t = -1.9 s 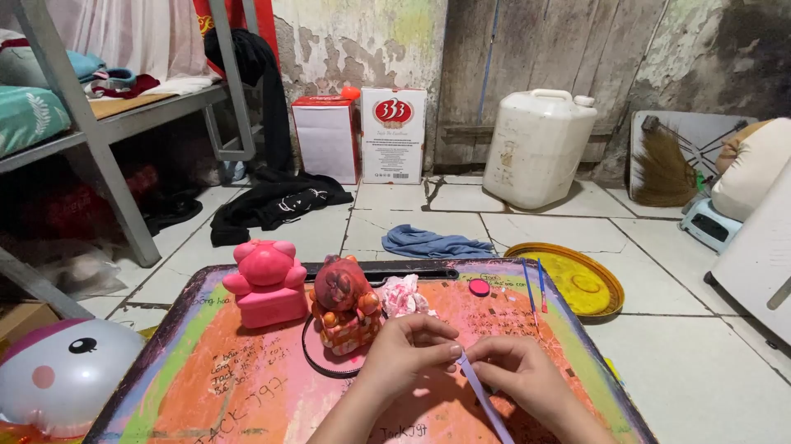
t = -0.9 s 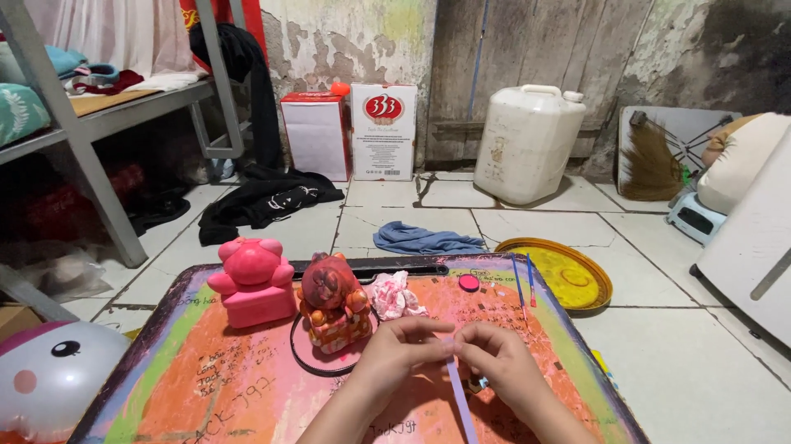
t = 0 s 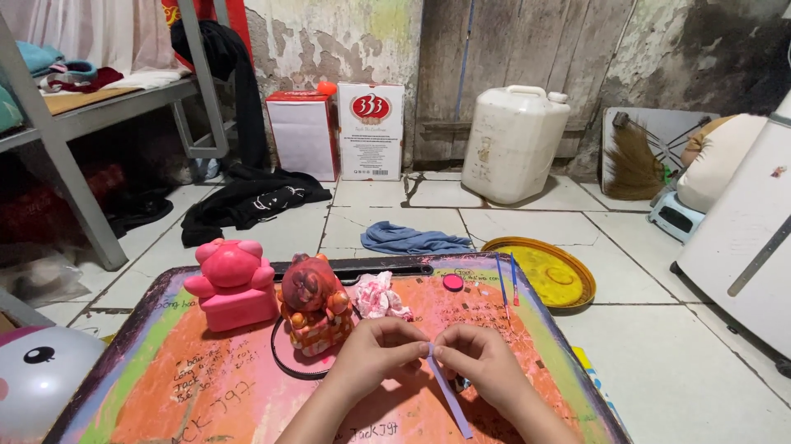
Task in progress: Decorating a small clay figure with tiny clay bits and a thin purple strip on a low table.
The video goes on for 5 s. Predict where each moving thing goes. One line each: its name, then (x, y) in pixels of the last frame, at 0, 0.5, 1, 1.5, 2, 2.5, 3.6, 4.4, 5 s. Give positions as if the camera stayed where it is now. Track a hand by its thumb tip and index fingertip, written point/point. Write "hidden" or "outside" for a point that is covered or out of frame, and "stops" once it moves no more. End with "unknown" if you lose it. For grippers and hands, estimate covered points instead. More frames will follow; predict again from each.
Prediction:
purple paper strip: (447, 391) (446, 390) (446, 390) (446, 389) (440, 386) (438, 352) (414, 359) (438, 383) (442, 383)
left hand: (433, 345)/(429, 346) (433, 345)/(429, 348) (434, 346)/(432, 347) (432, 344)/(431, 346) (425, 342)/(425, 344) (429, 343)/(428, 349) (427, 345)/(432, 338) (443, 358)/(445, 350) (436, 352)/(434, 350)

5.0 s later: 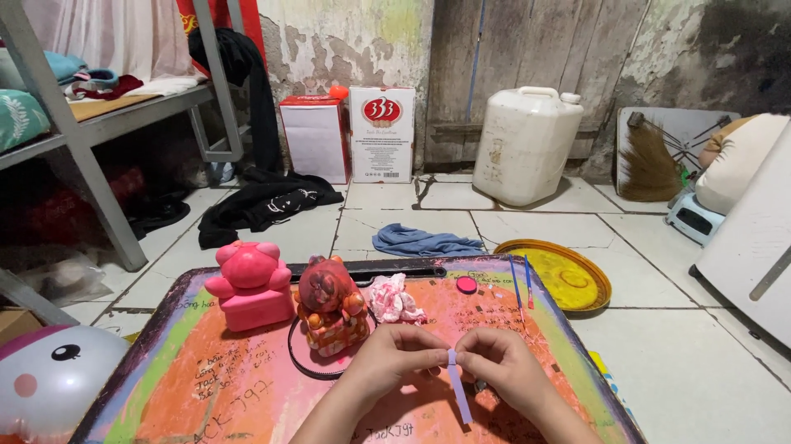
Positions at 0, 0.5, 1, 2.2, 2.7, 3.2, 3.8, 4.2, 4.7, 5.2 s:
purple paper strip: (457, 385) (451, 379) (455, 360) (439, 369) (451, 370) (443, 364) (447, 348) (452, 349) stops
left hand: (451, 354)/(449, 352) (443, 347)/(443, 346) (446, 345)/(443, 353) (448, 355)/(451, 351) (448, 352)/(452, 351) (440, 344)/(440, 342) (446, 344)/(447, 344) (450, 350)/(452, 344) (456, 356)/(458, 331) (458, 358)/(460, 344)
right hand: (455, 357)/(457, 363) (456, 358)/(450, 357) (452, 357)/(451, 359) (450, 358)/(445, 360) (453, 353)/(452, 365) (450, 364)/(441, 360) (451, 350)/(451, 349) (453, 350)/(455, 349) (457, 358)/(455, 361) (455, 351)/(459, 367)

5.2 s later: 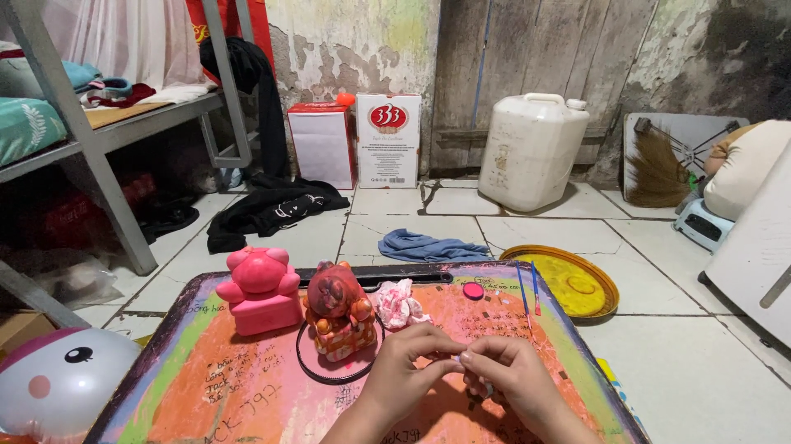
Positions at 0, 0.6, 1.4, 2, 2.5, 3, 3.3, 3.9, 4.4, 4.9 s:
left hand: (465, 362)/(467, 349) (458, 355)/(462, 342) (462, 379)/(467, 366) (456, 369)/(455, 362) (456, 353)/(461, 346) (452, 351)/(452, 348) (451, 351)/(454, 344) (455, 353)/(451, 353) (453, 356)/(452, 352) (448, 348)/(451, 346)
right hand: (461, 356)/(465, 371) (469, 349)/(459, 358) (459, 363)/(463, 382) (456, 368)/(453, 373) (464, 351)/(461, 347) (458, 356)/(455, 352) (458, 355)/(455, 352) (453, 356)/(450, 358) (456, 355)/(457, 361) (456, 356)/(450, 349)

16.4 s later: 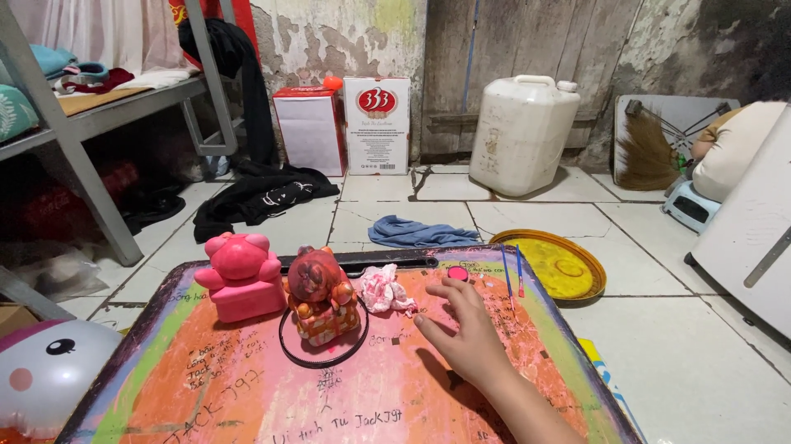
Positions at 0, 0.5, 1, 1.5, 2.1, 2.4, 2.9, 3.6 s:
purple paper strip: hidden hidden hidden (421, 372) (436, 371) (442, 367) (439, 372) (416, 323)
right hand: (417, 317)/(425, 291) (416, 318)/(422, 293) (422, 311)/(425, 292) (436, 318)/(435, 338) (431, 317)/(432, 328) (438, 321)/(429, 340) (434, 329)/(433, 311) (433, 338)/(425, 328)

